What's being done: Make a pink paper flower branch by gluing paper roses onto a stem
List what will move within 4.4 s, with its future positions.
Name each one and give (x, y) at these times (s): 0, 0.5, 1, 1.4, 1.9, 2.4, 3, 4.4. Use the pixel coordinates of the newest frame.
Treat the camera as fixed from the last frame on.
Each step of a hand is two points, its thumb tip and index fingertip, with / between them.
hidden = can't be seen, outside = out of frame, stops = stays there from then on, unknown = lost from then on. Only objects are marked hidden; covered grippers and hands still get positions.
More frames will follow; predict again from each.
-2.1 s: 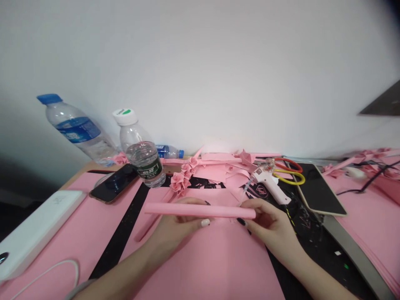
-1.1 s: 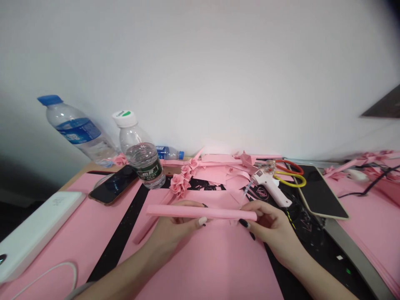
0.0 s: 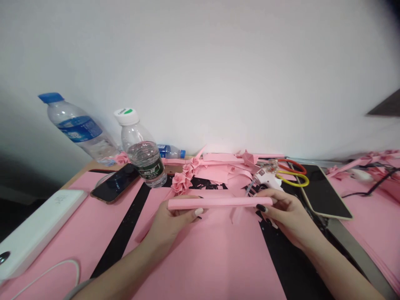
rolled pink paper tube: (220, 203) (223, 199) (227, 198) (230, 196) (231, 193) (232, 193) (232, 194) (228, 197)
left hand: (204, 208)/(204, 203) (200, 204)/(198, 200) (198, 200)/(195, 197) (196, 199)/(195, 198) (194, 198)/(194, 198) (196, 197)/(193, 198) (196, 198)/(196, 193) (200, 199)/(200, 195)
right hand: (256, 209)/(256, 198) (258, 206)/(257, 196) (262, 204)/(261, 195) (266, 200)/(264, 192) (267, 197)/(264, 186) (266, 195)/(260, 189) (246, 241)/(229, 240) outside/(163, 276)

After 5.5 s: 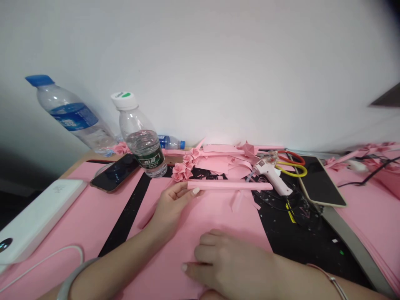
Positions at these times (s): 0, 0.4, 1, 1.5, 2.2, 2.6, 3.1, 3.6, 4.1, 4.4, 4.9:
rolled pink paper tube: (230, 185) (230, 186) (228, 180) (228, 180) (255, 199) (287, 185) (316, 179) (312, 179) (267, 184) (264, 185) (262, 185)
left hand: (200, 188)/(199, 186) (200, 188)/(199, 185) (196, 183)/(193, 183) (196, 184)/(192, 184) (208, 200)/(208, 194) (212, 214)/(212, 203) (217, 206)/(222, 195) (221, 199)/(224, 184) (219, 201)/(219, 193) (221, 199)/(220, 192) (221, 203)/(220, 199)
right hand: outside/(183, 270) outside/(180, 263) (202, 231)/(204, 205) (204, 221)/(209, 197) (232, 204)/(230, 195) (256, 186)/(257, 184) (275, 172)/(275, 171) (275, 172)/(276, 173) (256, 186)/(261, 193) stops

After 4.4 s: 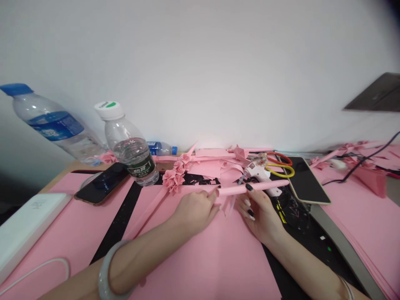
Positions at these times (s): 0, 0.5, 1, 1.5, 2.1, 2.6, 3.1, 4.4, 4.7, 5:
left hand: (214, 204)/(213, 197) (215, 208)/(213, 204) (214, 204)/(211, 202) (217, 205)/(209, 203) (215, 206)/(208, 208) (217, 207)/(207, 205) (205, 198)/(205, 206) (200, 160)/(206, 149) (189, 156)/(200, 147) (161, 199)/(159, 194)

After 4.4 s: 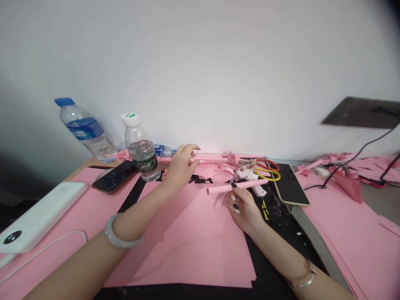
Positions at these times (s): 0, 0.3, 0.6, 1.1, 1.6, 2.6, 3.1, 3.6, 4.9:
rolled pink paper tube: (238, 186) (239, 187) (239, 187) (241, 192) (243, 201) (240, 214) (214, 231) hidden (172, 206)
pink paper stem with roses: hidden hidden (169, 180) (182, 187) (200, 182) (197, 174) (201, 178) (220, 193) (263, 179)
left hand: (196, 161)/(201, 152) (186, 156)/(196, 149) (162, 192)/(160, 188) (186, 200)/(176, 208) (208, 189)/(206, 198) (200, 187)/(191, 170) (205, 197)/(211, 202) unknown
right hand: (232, 185)/(236, 192) (233, 186)/(236, 193) (232, 187)/(235, 194) (237, 190)/(237, 200) (245, 194)/(240, 216) (241, 209)/(230, 217) (216, 231)/(210, 238) (217, 206)/(219, 212) (243, 180)/(245, 180)

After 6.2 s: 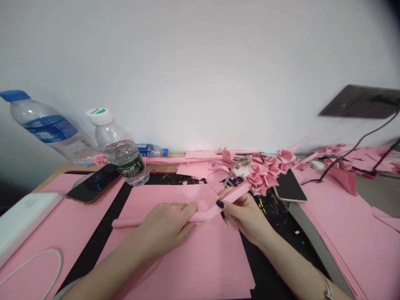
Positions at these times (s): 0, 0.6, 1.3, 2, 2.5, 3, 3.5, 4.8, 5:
rolled pink paper tube: (160, 220) (162, 230) (159, 233) (160, 229) (158, 230) (156, 230) (152, 230) (151, 227) (153, 229)
pink paper stem with roses: (258, 179) (260, 177) (270, 195) (252, 203) (250, 200) (240, 197) (228, 194) (215, 177) (220, 182)
left hand: (188, 218)/(187, 225) (196, 226)/(193, 233) (201, 223)/(197, 224) (194, 219)/(189, 224) (194, 218)/(190, 221) unknown
right hand: (219, 202)/(221, 199) (212, 212)/(217, 214) (211, 211)/(215, 213) (217, 203)/(216, 209) (216, 200)/(223, 223) (256, 187)/(231, 184) (253, 167)/(255, 186) (259, 170)/(245, 175) (222, 198)/(221, 197)

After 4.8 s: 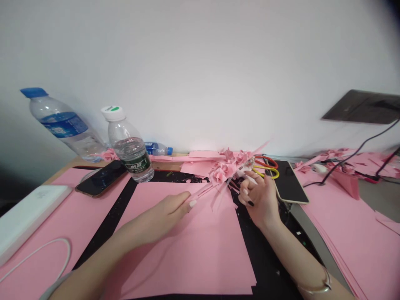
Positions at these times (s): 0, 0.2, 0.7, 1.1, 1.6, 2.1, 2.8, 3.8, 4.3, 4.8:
rolled pink paper tube: (156, 221) (158, 224) (162, 229) (149, 218) (146, 210) (146, 209) (151, 210) (146, 206) stops
pink paper stem with roses: (219, 176) (224, 180) (234, 190) (224, 178) (226, 179) (222, 172) (223, 173) (204, 161) (200, 150) (199, 151)
flat pink paper offcut: (196, 168) (196, 168) (196, 168) (196, 168) (196, 168) (196, 168) (196, 168) (196, 168) (198, 169) (207, 169)
right hand: (262, 170)/(247, 175) (226, 195)/(224, 195) (219, 202)/(222, 214) (221, 202)/(228, 199) (223, 197)/(225, 194) (228, 191)/(226, 187) (226, 197)/(224, 195) (226, 198)/(220, 194) (212, 172)/(205, 176) (236, 172)/(232, 173)

